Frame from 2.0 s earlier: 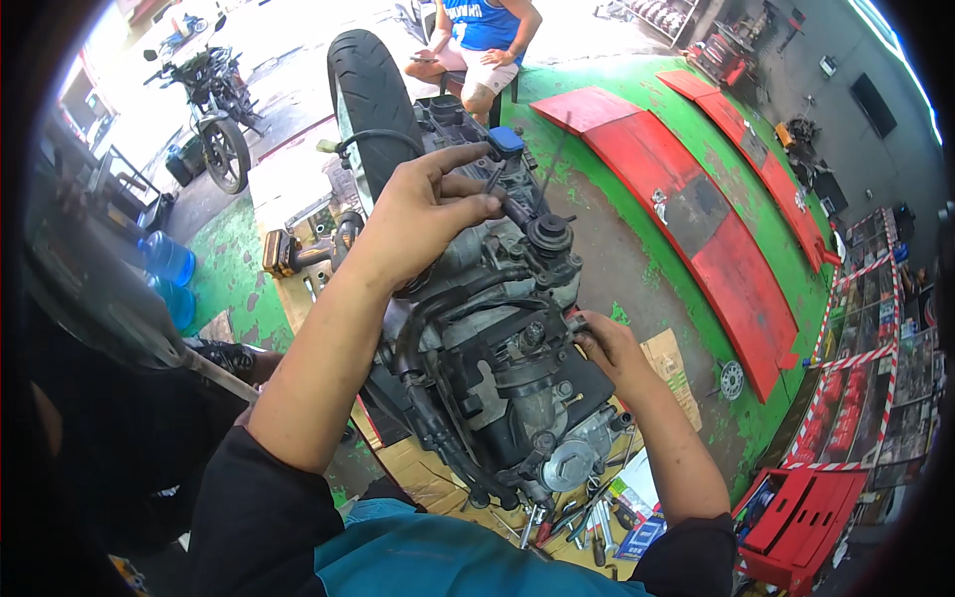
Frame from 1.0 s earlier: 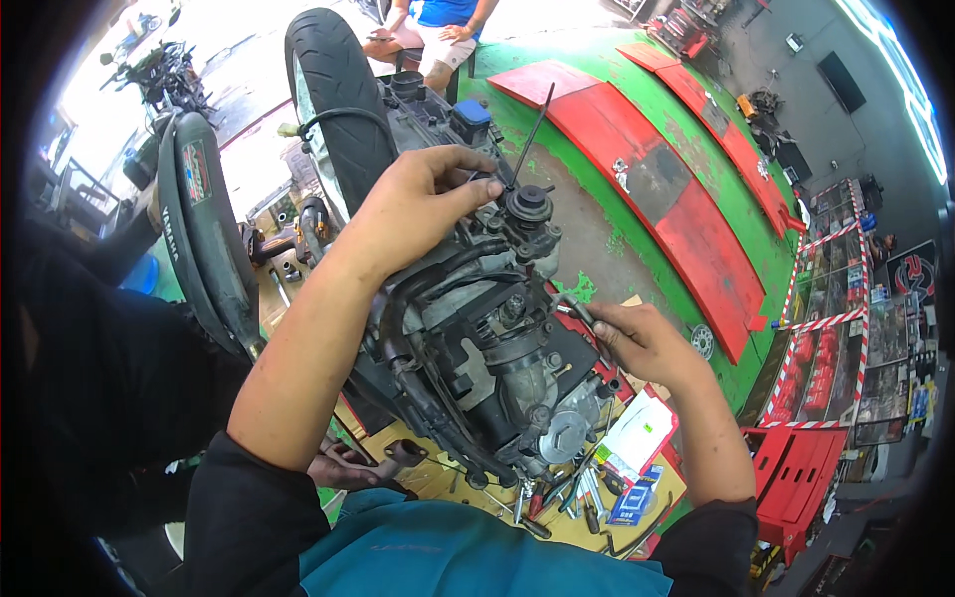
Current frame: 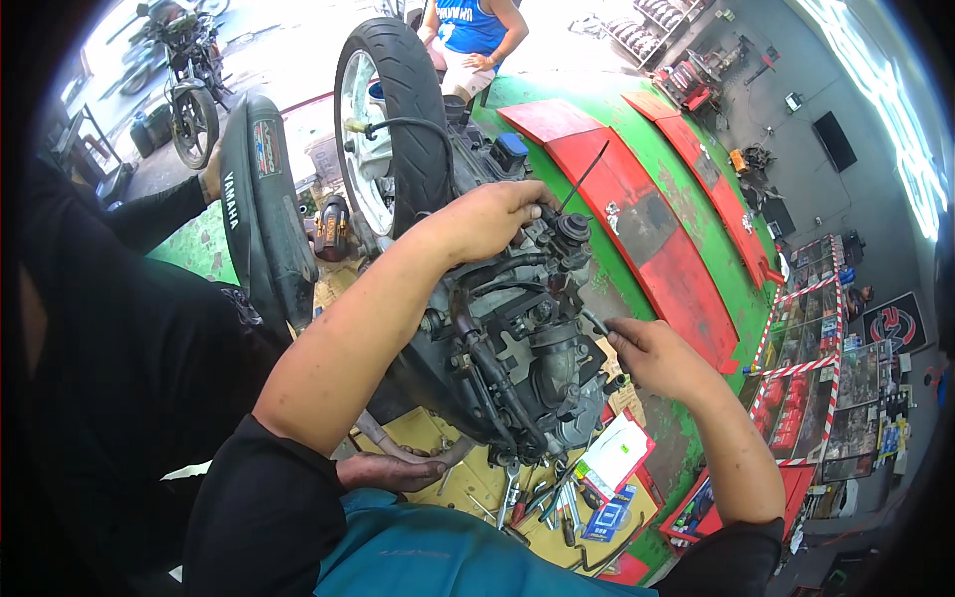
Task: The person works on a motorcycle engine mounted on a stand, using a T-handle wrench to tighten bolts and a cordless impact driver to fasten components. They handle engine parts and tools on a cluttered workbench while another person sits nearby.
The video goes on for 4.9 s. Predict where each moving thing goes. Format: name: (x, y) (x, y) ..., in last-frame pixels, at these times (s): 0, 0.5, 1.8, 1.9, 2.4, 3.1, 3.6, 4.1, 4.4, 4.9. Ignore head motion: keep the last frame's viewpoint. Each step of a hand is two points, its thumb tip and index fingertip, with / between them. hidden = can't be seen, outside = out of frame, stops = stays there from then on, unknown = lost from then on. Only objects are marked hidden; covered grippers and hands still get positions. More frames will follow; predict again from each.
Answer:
L-shaped metal socket wrench: (600, 324) (600, 327) (598, 300) (600, 302) (595, 295) (630, 260) (679, 329) (599, 543) (520, 574) (501, 589)
left hand: (537, 213)/(546, 204) (563, 233)/(561, 206) (572, 246)/(577, 210) (573, 247)/(578, 211) (574, 254)/(582, 213) (538, 221)/(553, 153) (527, 213)/(544, 151) (533, 184)/(531, 126) (542, 169)/(546, 131) (543, 161)/(540, 126)
right hand: (615, 340)/(609, 333) (612, 346)/(604, 325) (612, 336)/(600, 308) (617, 343)/(604, 309) (623, 334)/(610, 312) (632, 275)/(640, 262) (669, 340)/(668, 326) (587, 540)/(592, 529) (508, 571)/(509, 567) (493, 583)/(494, 581)

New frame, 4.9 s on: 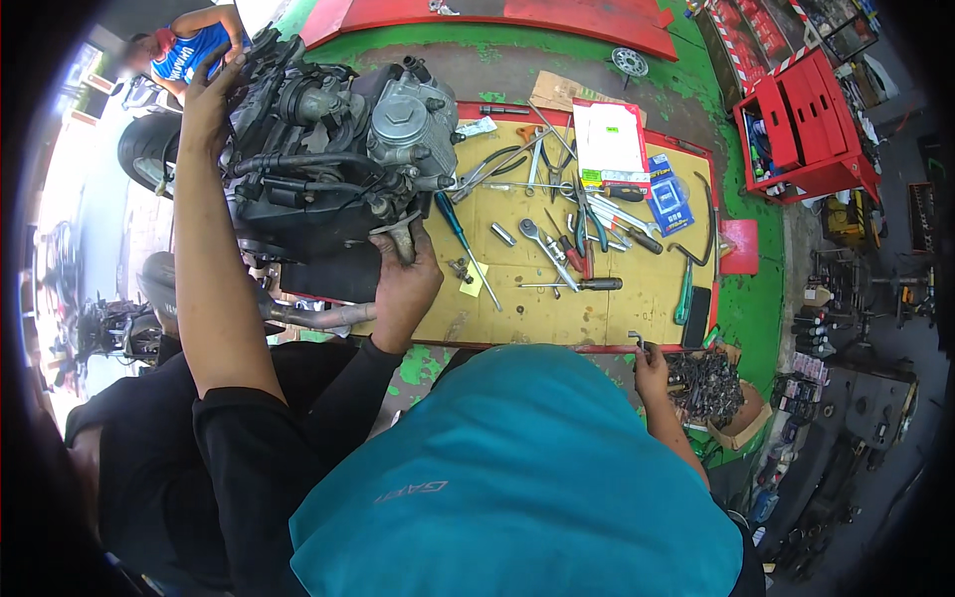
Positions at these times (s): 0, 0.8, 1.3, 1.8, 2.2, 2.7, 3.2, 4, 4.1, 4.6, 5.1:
L-shaped metal socket wrench: (642, 348) (636, 316) (637, 301) (637, 313) (635, 311) (635, 312) (631, 303) stops
black wiring cable with connector: hidden hidden hidden hidden hidden hidden (209, 105) (242, 136) (225, 134) (254, 121) (206, 129)
left hand: (240, 57)/(230, 47) (236, 103)/(230, 89) (226, 122)/(221, 106) (260, 66)/(256, 49) (258, 54)/(263, 48) (260, 108)/(251, 89) (223, 123)/(219, 93) (227, 157)/(224, 147) (208, 152)/(200, 138) (239, 114)/(222, 100) (217, 134)/(186, 113)
right hand: (636, 349)/(637, 346) (629, 320)/(634, 317) (627, 306)/(633, 303) (630, 329)/(640, 316) (619, 339)/(638, 317) (621, 338)/(640, 316) (620, 331)/(632, 323) (627, 326)/(634, 325) (627, 325)/(634, 325) (628, 322)/(635, 319) (621, 324)/(633, 314)

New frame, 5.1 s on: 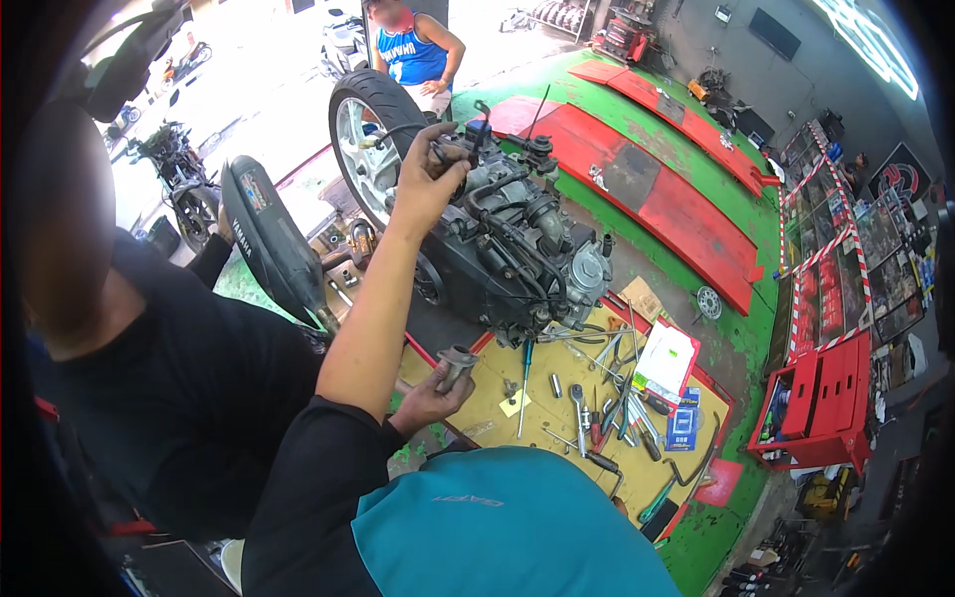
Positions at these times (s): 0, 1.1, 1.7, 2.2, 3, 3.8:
black wiring cable with connector: (460, 155) (495, 221) (511, 232) (514, 282) (504, 302) (557, 188)
left hand: (466, 168)/(456, 129) (464, 267)/(475, 248) (462, 228)/(477, 194) (456, 262)/(450, 244) (459, 271)/(467, 243) (460, 201)/(447, 185)
right hand: (594, 501)/(606, 500) (505, 115)/(503, 130) (585, 366)/(604, 320) (548, 352)/(588, 314) (555, 385)/(559, 361) (650, 285)/(658, 268)

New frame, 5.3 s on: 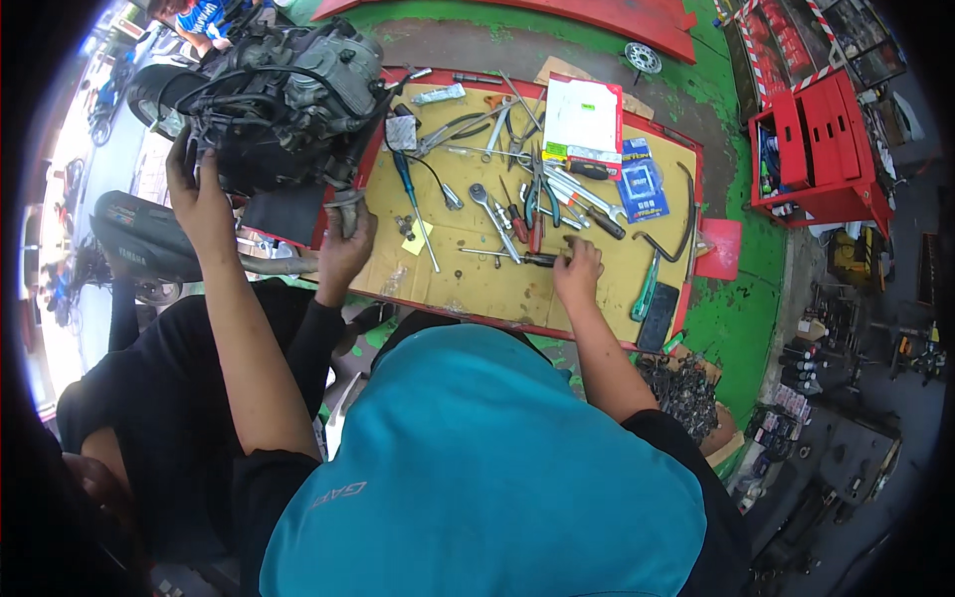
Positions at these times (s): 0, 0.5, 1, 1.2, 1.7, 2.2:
black-handled screwdriver: (522, 258) (520, 260) (586, 316) (534, 310) (363, 335) (369, 318)
left hand: (211, 150)/(194, 126) (344, 248)/(329, 215) (403, 292)/(398, 259) (411, 325)/(410, 295) (382, 360)/(366, 320) (379, 346)/(363, 314)
right hand: (561, 257)/(568, 239) (545, 277)/(549, 257) (605, 330)/(613, 313) (564, 342)/(559, 305) (366, 339)/(366, 314) (404, 256)/(391, 253)

